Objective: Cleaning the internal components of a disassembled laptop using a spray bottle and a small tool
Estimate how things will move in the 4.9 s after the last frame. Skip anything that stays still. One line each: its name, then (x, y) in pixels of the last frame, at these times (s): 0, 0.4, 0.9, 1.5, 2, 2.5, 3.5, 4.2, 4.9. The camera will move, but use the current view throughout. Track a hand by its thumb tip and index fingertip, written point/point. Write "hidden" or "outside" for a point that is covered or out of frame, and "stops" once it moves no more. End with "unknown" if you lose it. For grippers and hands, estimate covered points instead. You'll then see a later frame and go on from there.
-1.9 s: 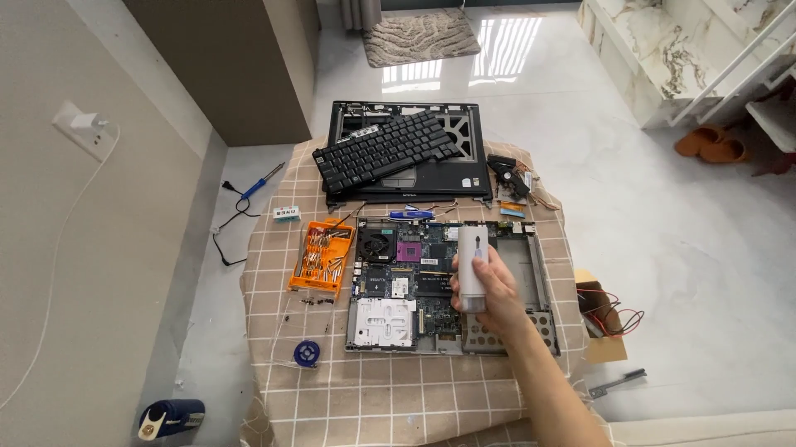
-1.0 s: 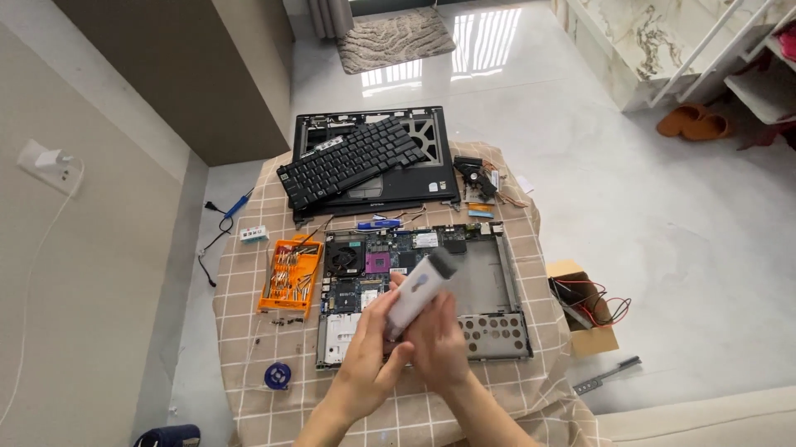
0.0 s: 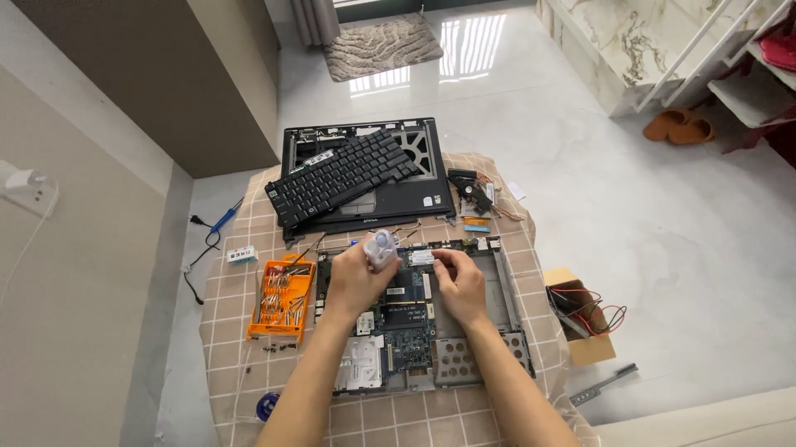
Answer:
white cleaning brush with clear cap: (381, 251) (394, 256) (371, 241) (373, 262) (370, 238) (366, 245) (360, 260) (352, 268) (321, 261)
black RAM module with white label: (405, 288) (405, 288) (401, 305) (403, 302) (406, 308) (406, 306) (425, 263) (424, 271) (424, 274)
left hand: (404, 268)/(389, 254) (415, 269)/(398, 254) (396, 254)/(379, 244) (389, 274)/(375, 259) (394, 258)/(377, 245) (383, 261)/(368, 243) (376, 280)/(370, 257) (368, 287)/(364, 263) (340, 276)/(333, 257)
right hand: (436, 261)/(431, 253) (428, 273)/(427, 262) (400, 322)/(410, 303) (399, 304)/(403, 295) (387, 315)/(394, 307) (390, 312)/(394, 305) (425, 263)/(427, 263) (409, 277)/(412, 257) (405, 277)/(408, 260)

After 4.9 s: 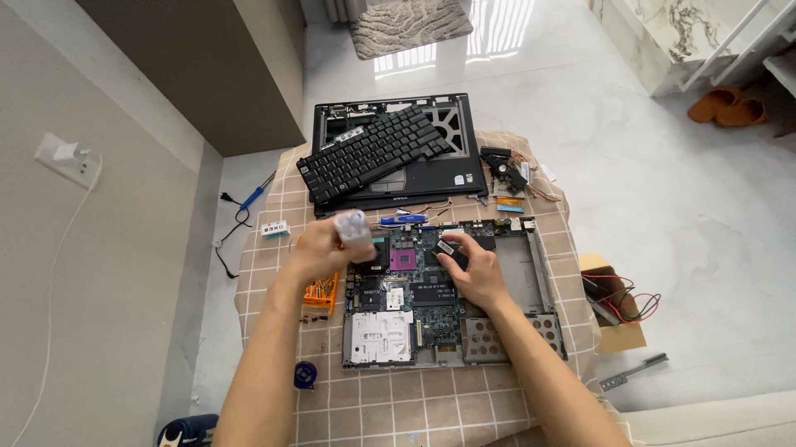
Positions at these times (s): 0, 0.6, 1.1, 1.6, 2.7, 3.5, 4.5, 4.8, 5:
white cleaning brush with clear cap: (354, 235) (378, 215) (362, 211) (380, 250) (350, 260) (339, 280) (335, 337) (352, 307) (398, 332)
black RAM module with white label: (451, 253) (453, 252) (451, 254) (450, 252) (448, 255) (446, 253) (512, 236) stops
left hand: (372, 250)/(366, 231) (394, 233)/(387, 212) (381, 232)/(374, 210) (388, 250)/(397, 235) (371, 281)/(362, 261) (364, 303)/(357, 283) (360, 354)/(358, 332) (380, 327)/(376, 308) (416, 347)/(415, 326)
right hand: (436, 254)/(439, 236) (437, 254)/(441, 236) (436, 255)/(439, 237) (435, 254)/(437, 235) (436, 257)/(437, 239) (436, 253)/(436, 238) (522, 228)/(516, 248) (524, 230)/(516, 252) (519, 226)/(509, 248)

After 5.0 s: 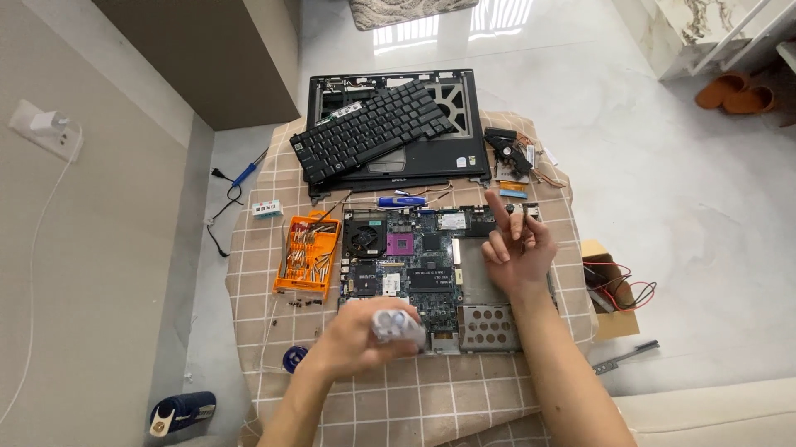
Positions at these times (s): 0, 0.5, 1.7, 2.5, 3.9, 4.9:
white cleaning brush with clear cap: (398, 328) (419, 320) (464, 323) (489, 307) (532, 198) (545, 214)
black RAM module with white label: (519, 223) (456, 243) (476, 224) (531, 203) (573, 196) (570, 197)
left hand: (416, 344)/(416, 321) (440, 346)/(440, 316) (476, 349)/(475, 316) (512, 335)/(502, 305) (561, 216)/(538, 201) (563, 237)/(547, 213)
right hand: (527, 217)/(516, 240) (447, 225)/(447, 243) (480, 210)/(471, 224) (534, 195)/(529, 212) (582, 191)/(567, 187) (581, 193)/(567, 192)

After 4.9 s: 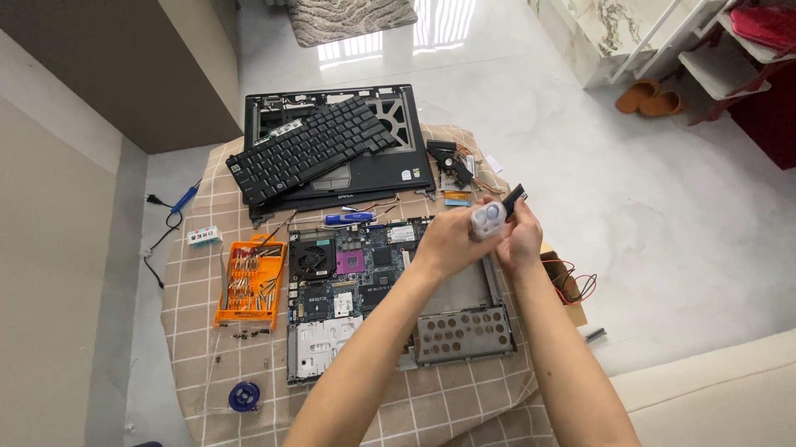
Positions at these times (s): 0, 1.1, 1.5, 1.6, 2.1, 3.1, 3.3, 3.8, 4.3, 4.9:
white cleaning brush with clear cap: (488, 221) (471, 187) (433, 179) (432, 182) (423, 182) (393, 212) (400, 228) (365, 217) (291, 215) (293, 207)
black RAM module with white label: (512, 201) (483, 200) (477, 204) stops
left hand: (505, 242)/(490, 219) (469, 206)/(460, 188) (429, 200)/(423, 182) (436, 204)/(424, 189) (427, 206)/(408, 177) (408, 236)/(396, 211) (409, 250)/(402, 225) (380, 245)/(368, 222) (311, 239)/(293, 218) (317, 221)/(294, 208)
right hand: (521, 197)/(509, 197) (483, 195)/(478, 200) (479, 197)/(479, 212) (479, 196)/(479, 213) (477, 198)/(474, 212) (478, 199)/(476, 215) (480, 200)/(477, 214) (478, 200)/(477, 215) stops

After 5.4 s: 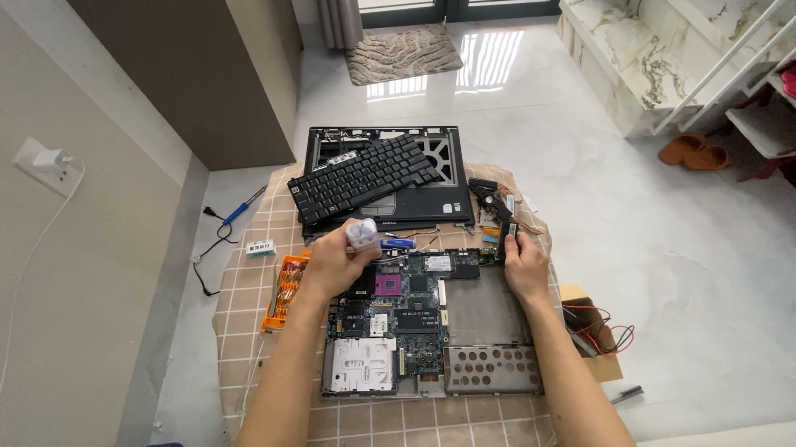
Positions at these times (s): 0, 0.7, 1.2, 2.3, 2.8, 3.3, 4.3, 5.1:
white cleaning brush with clear cap: (363, 238) (376, 242) (365, 240) (343, 236) (359, 271) (333, 262) (399, 279) (428, 276)
left hand: (380, 256)/(368, 236) (381, 260)/(376, 237) (375, 257)/(367, 233) (367, 251)/(345, 241) (374, 285)/(355, 276) (352, 274)/(334, 266) (417, 298)/(397, 286) (444, 294)/(435, 271)

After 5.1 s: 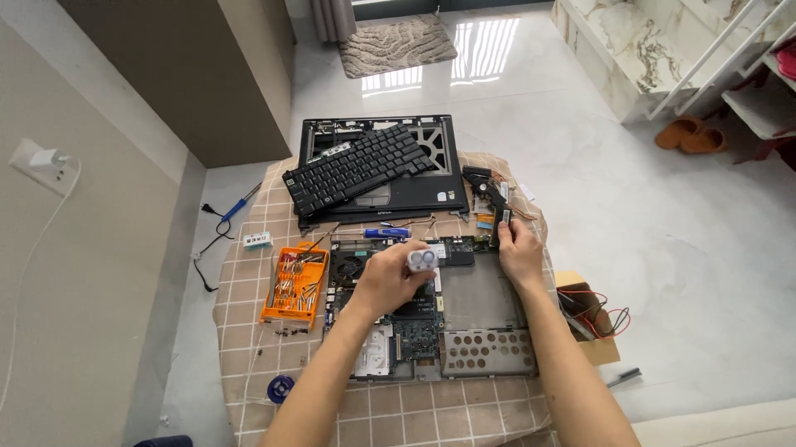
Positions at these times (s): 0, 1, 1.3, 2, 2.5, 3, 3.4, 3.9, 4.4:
white cleaning brush with clear cap: (422, 262) (407, 294) (402, 292) (415, 300) (356, 296) (327, 289) (325, 314) (313, 352) (341, 314)
left hand: (437, 279)/(428, 257) (422, 316)/(416, 291) (420, 312)/(416, 287) (418, 327)/(420, 306) (362, 319)/(359, 297) (346, 310)/(336, 289) (337, 333)/(335, 309) (328, 370)/(328, 342) (357, 337)/(352, 314)

